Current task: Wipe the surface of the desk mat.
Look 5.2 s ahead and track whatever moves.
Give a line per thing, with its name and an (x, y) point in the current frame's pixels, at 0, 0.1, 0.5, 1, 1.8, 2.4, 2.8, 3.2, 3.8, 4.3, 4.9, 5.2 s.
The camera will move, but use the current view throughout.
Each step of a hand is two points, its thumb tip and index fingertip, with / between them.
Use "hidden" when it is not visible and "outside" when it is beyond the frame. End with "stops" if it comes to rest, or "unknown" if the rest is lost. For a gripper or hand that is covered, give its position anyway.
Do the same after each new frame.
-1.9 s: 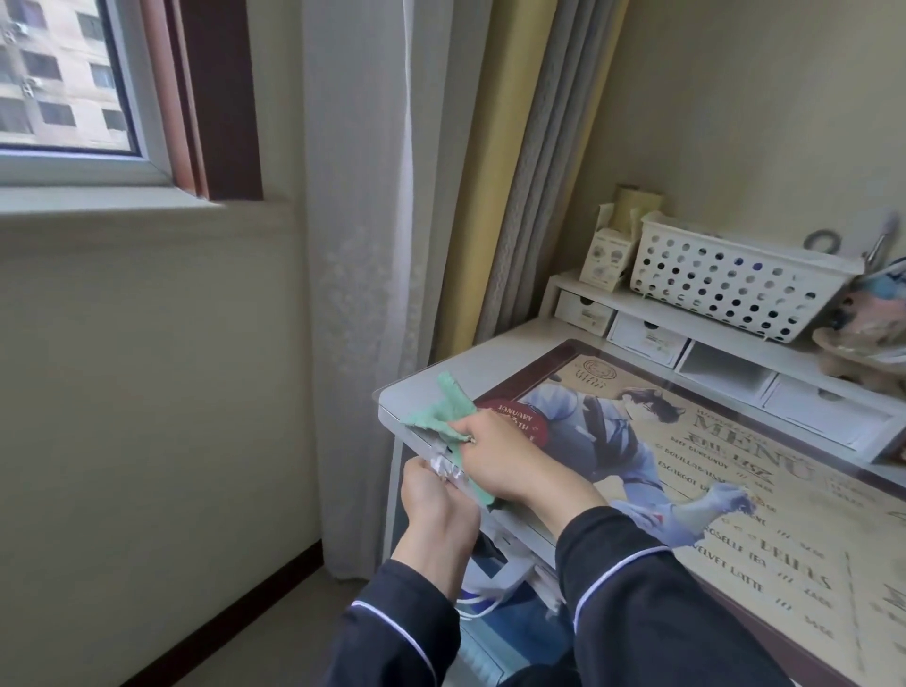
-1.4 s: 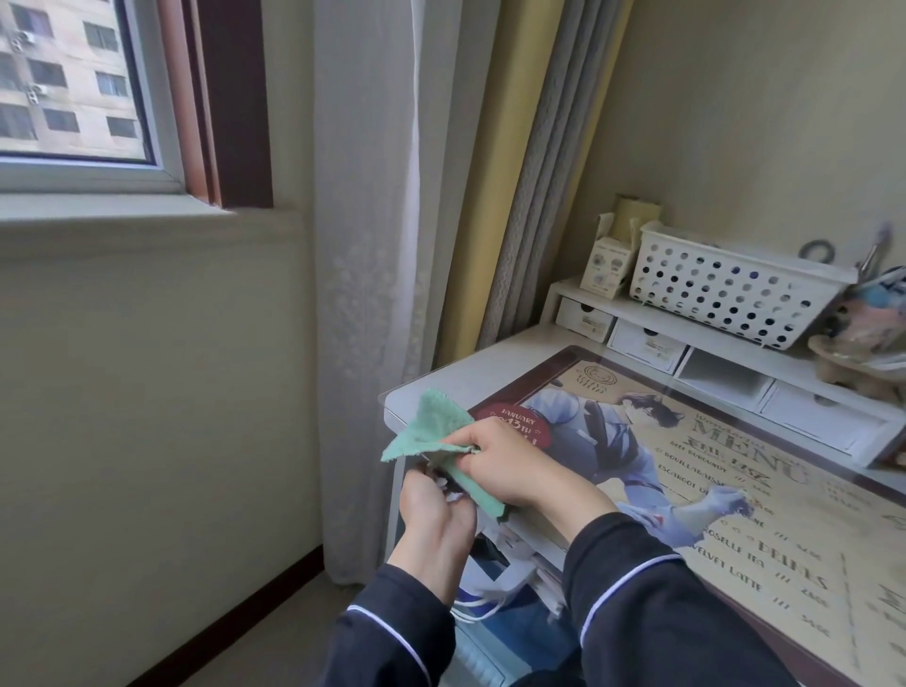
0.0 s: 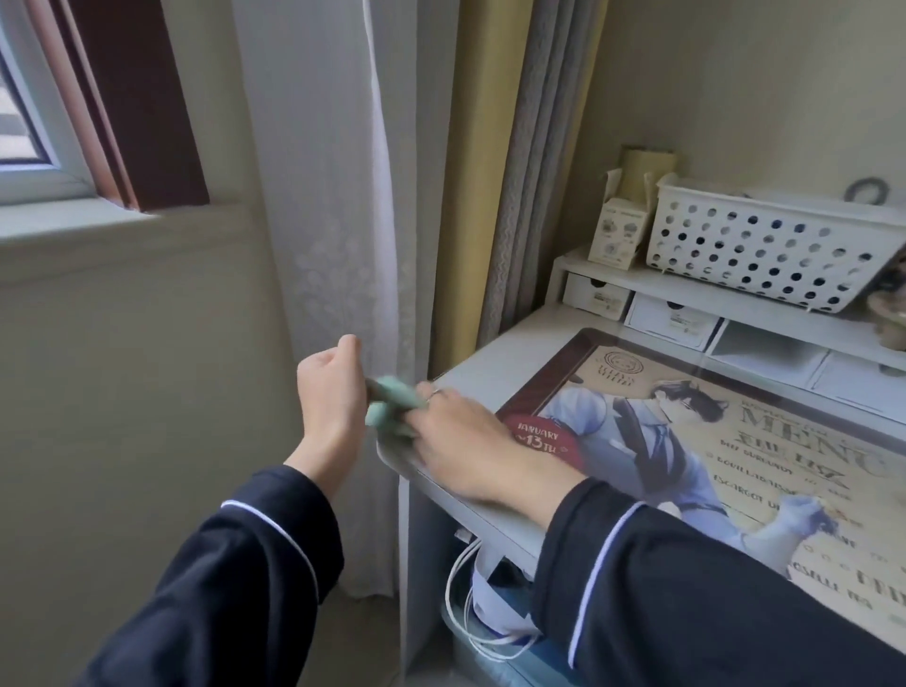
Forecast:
mint green cleaning cloth: (396, 404) (385, 422) (431, 373) (534, 320) (531, 320) (571, 300) (618, 312) (621, 320) (572, 318) (596, 318) (490, 371) (617, 330)
left hand: (354, 349)/(332, 374) (359, 339)/(335, 366) (410, 308)/(394, 337) (441, 301)/(423, 335) (470, 351)/(452, 376) (470, 349)/(451, 375) (475, 345)/(454, 378) (475, 346)/(452, 379) (473, 345)/(450, 379) (473, 344)/(453, 380) (464, 344)/(452, 375) (448, 344)/(436, 372)
right hand: (419, 427)/(410, 424) (424, 442)/(406, 444) (461, 402)/(440, 376) (539, 356)/(526, 349) (557, 332)/(546, 338) (588, 327)/(579, 320) (650, 337)/(631, 329) (645, 333)/(628, 325) (598, 338)/(571, 332) (607, 351)/(594, 350) (519, 407)/(504, 413) (630, 372)/(622, 368)

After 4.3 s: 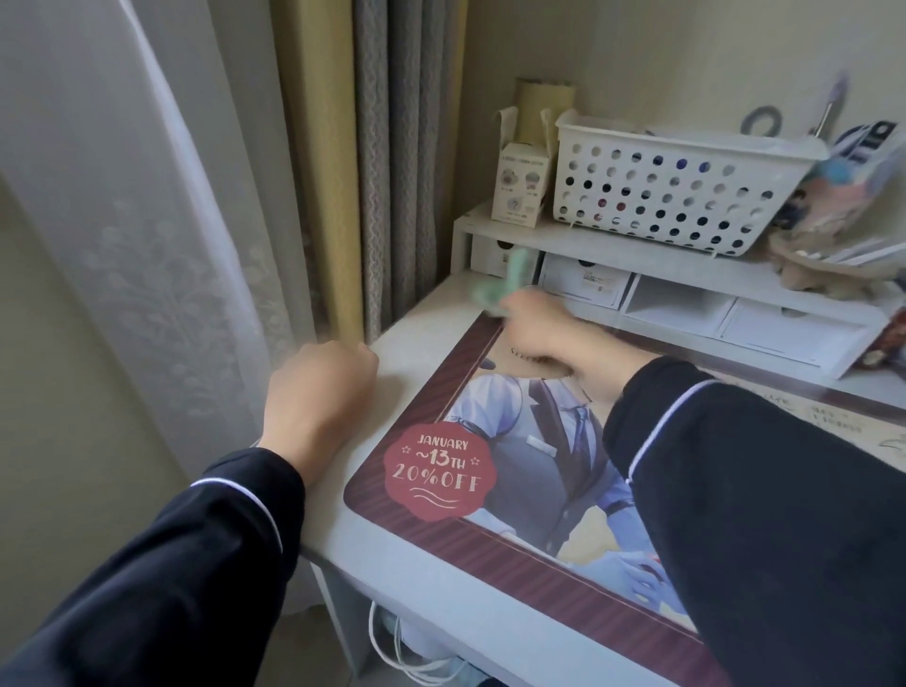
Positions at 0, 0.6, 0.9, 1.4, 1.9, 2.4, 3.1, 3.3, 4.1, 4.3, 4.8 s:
mint green cleaning cloth: (504, 286) (378, 375) (527, 300) (483, 339) (539, 351) (565, 416) (622, 487) (624, 487) (683, 451) (669, 447) (621, 423)
left hand: (357, 342)/(336, 392) (344, 344)/(331, 386) (321, 349)/(309, 386) (339, 354)/(324, 393) stops
right hand: (519, 324)/(507, 322) (420, 414)/(403, 424) (545, 346)/(537, 341) (513, 388)/(492, 376) (586, 391)/(563, 381) (614, 445)/(575, 435) (616, 464)/(591, 360) (622, 458)/(624, 439) (641, 376)/(660, 406) (635, 360)/(654, 392) (627, 371)/(619, 368)

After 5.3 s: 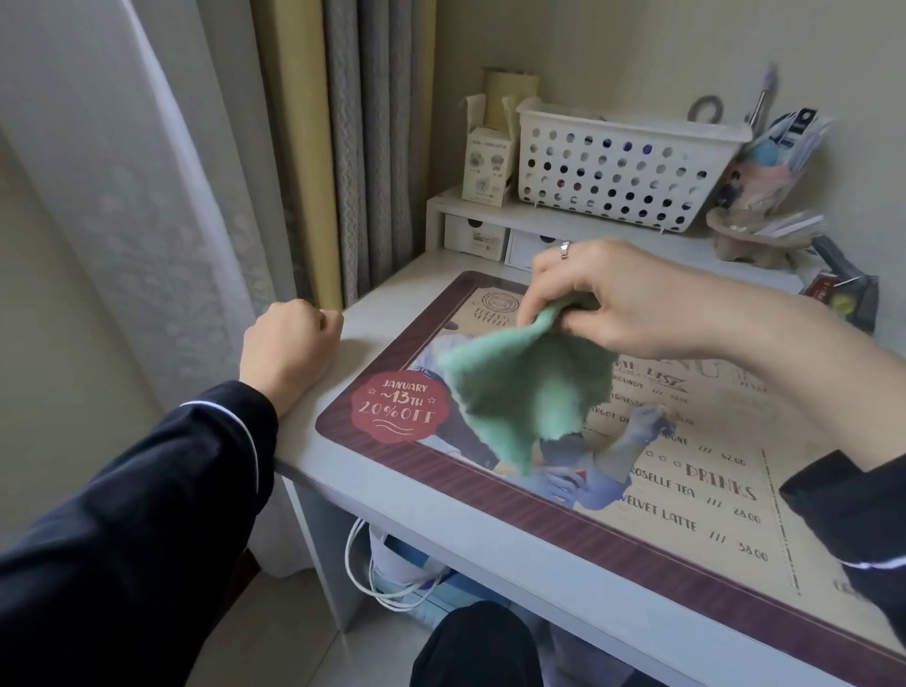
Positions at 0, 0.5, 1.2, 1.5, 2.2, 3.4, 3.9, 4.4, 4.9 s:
mint green cleaning cloth: (528, 384) (523, 334) (538, 415) (542, 444) (534, 434) (456, 415) (537, 391) (547, 369) (532, 328)
left hand: (318, 314)/(303, 346) (317, 315)/(299, 345) (316, 315)/(300, 345) (317, 314)/(303, 346) (317, 315)/(303, 347) (318, 314)/(303, 344) (325, 318)/(310, 349) (456, 302)/(434, 330) (458, 302)/(441, 326)
right hand: (555, 320)/(523, 341) (580, 288)/(574, 286) (537, 395)/(528, 394) (537, 417)/(539, 379) (529, 434)/(520, 403) (491, 412)/(450, 396) (573, 390)/(527, 372) (578, 374)/(540, 355) (560, 333)/(525, 319)

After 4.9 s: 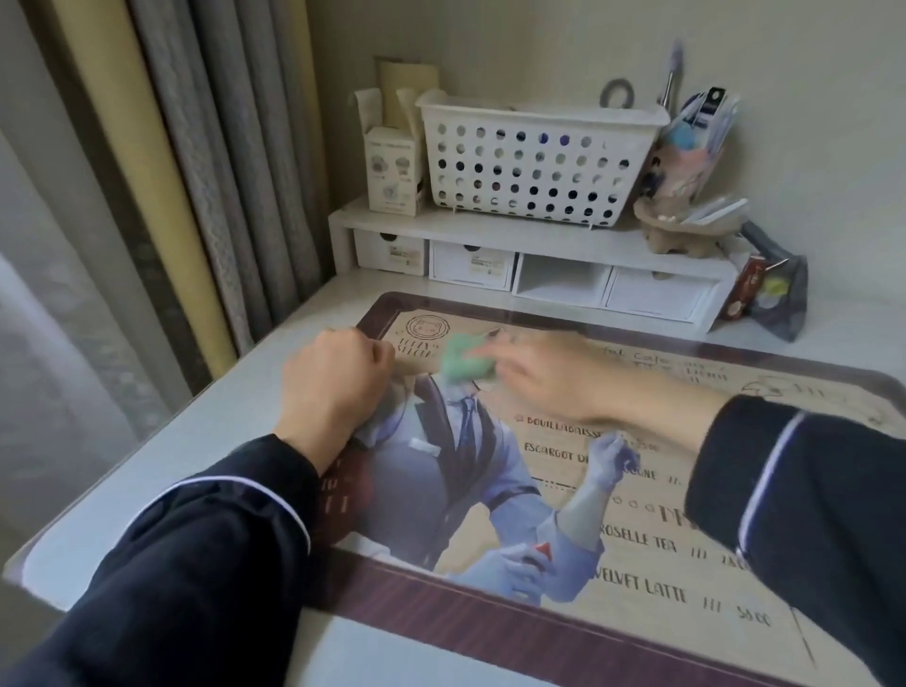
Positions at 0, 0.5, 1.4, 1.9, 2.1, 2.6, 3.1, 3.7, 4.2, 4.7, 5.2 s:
mint green cleaning cloth: (466, 358) (493, 275) (383, 317) (483, 319) (538, 298) (563, 325) (619, 323) (591, 358) (535, 500) (500, 469) (550, 395)
left hand: (375, 338)/(357, 371) (374, 339)/(358, 372) (373, 336)/(354, 370) (372, 338)/(358, 375) (371, 335)/(359, 372) (369, 337)/(356, 373) (368, 339)/(355, 376) (366, 341)/(352, 378) (367, 342)/(353, 378) (370, 343)/(349, 377) (467, 403)/(434, 424)
right hand: (498, 360)/(457, 348) (491, 309)/(477, 302) (410, 325)/(378, 316) (510, 323)/(475, 315) (557, 319)/(528, 297) (580, 337)/(551, 317) (633, 338)/(606, 319) (615, 365)/(584, 342) (583, 500)/(519, 462) (554, 481)/(495, 458) (597, 415)/(554, 384)

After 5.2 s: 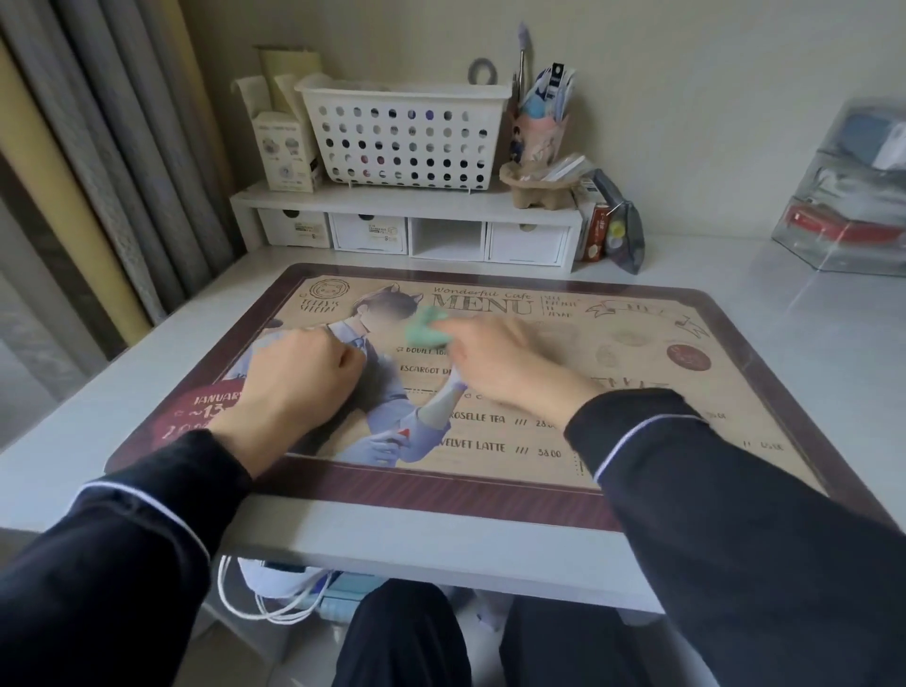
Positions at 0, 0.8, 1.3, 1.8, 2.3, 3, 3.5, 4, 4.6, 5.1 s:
mint green cleaning cloth: (426, 329) (450, 445) (383, 470) (546, 450) (728, 472) (894, 468) (720, 391) (610, 422) (634, 341) (578, 298)
left hand: (350, 338)/(325, 359) (341, 348)/(323, 373) (342, 346)/(324, 371) (344, 343)/(327, 366) (343, 345)/(325, 367) (351, 345)/(327, 368) (429, 335)/(389, 377) (537, 298)/(515, 334) (534, 316)/(498, 349) (535, 314)/(496, 348)
right hand: (463, 339)/(430, 320) (494, 452)/(448, 412) (411, 499)/(388, 463) (560, 484)/(545, 426) (721, 514)/(732, 475) outside (749, 416)/(718, 368) (650, 443)/(612, 404) (661, 356)/(626, 327) (602, 313)/(579, 281)

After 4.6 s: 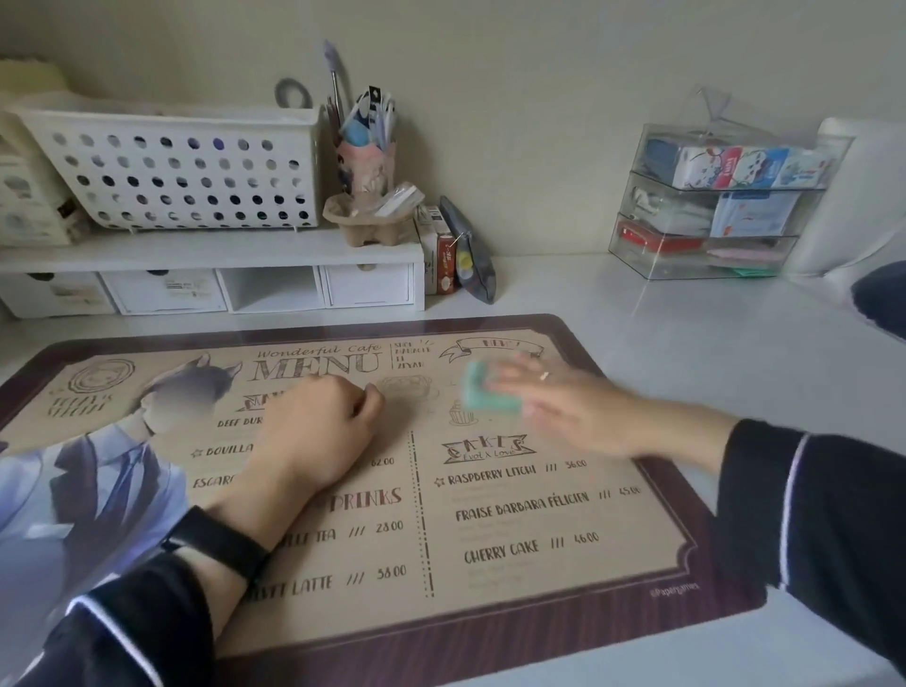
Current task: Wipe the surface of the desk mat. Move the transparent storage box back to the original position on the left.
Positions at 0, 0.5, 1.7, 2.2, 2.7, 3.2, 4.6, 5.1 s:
mint green cleaning cloth: (488, 390) (430, 343) (414, 321) (388, 308) (428, 313) (491, 318) (589, 365) (588, 416)
left hand: (374, 379)/(332, 429) (373, 378)/(329, 429) (373, 370)/(331, 422) (309, 349)/(291, 392) (258, 344)/(251, 384) (227, 349)/(228, 381) (351, 388)/(316, 452) (450, 406)/(436, 420)
right hand: (518, 402)/(477, 376) (457, 357)/(429, 325) (455, 346)/(405, 306) (425, 343)/(394, 304) (461, 329)/(435, 301) (525, 345)/(478, 306) (592, 409)/(598, 369) (638, 452)/(598, 416)

